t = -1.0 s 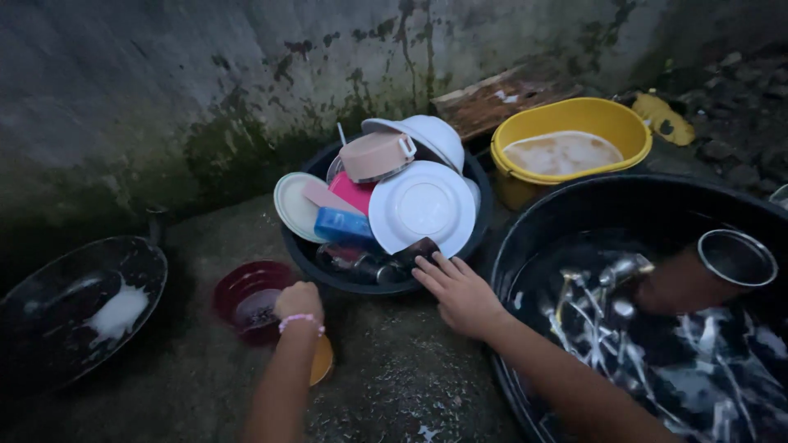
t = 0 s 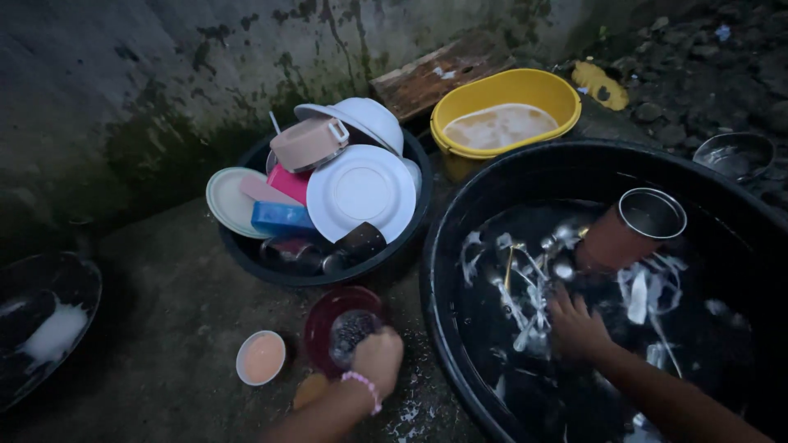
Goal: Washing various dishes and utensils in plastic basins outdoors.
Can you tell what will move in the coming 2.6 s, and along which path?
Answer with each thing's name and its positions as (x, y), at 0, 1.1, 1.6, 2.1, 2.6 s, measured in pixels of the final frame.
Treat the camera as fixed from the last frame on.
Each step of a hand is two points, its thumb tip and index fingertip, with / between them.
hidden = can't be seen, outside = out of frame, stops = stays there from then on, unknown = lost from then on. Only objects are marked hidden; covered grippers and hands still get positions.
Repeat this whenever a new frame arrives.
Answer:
orange sponge: (310, 391) (335, 403) (396, 373) (403, 335) (403, 352)
left hand: (382, 345)/(379, 338) (340, 418)/(311, 377) (404, 381)/(406, 339) (416, 332)/(416, 312) (399, 328)/(407, 341)
right hand: (552, 337)/(547, 296) (541, 290)/(547, 299) (526, 279)/(520, 292) (461, 276)/(445, 296) (551, 306)/(552, 316)

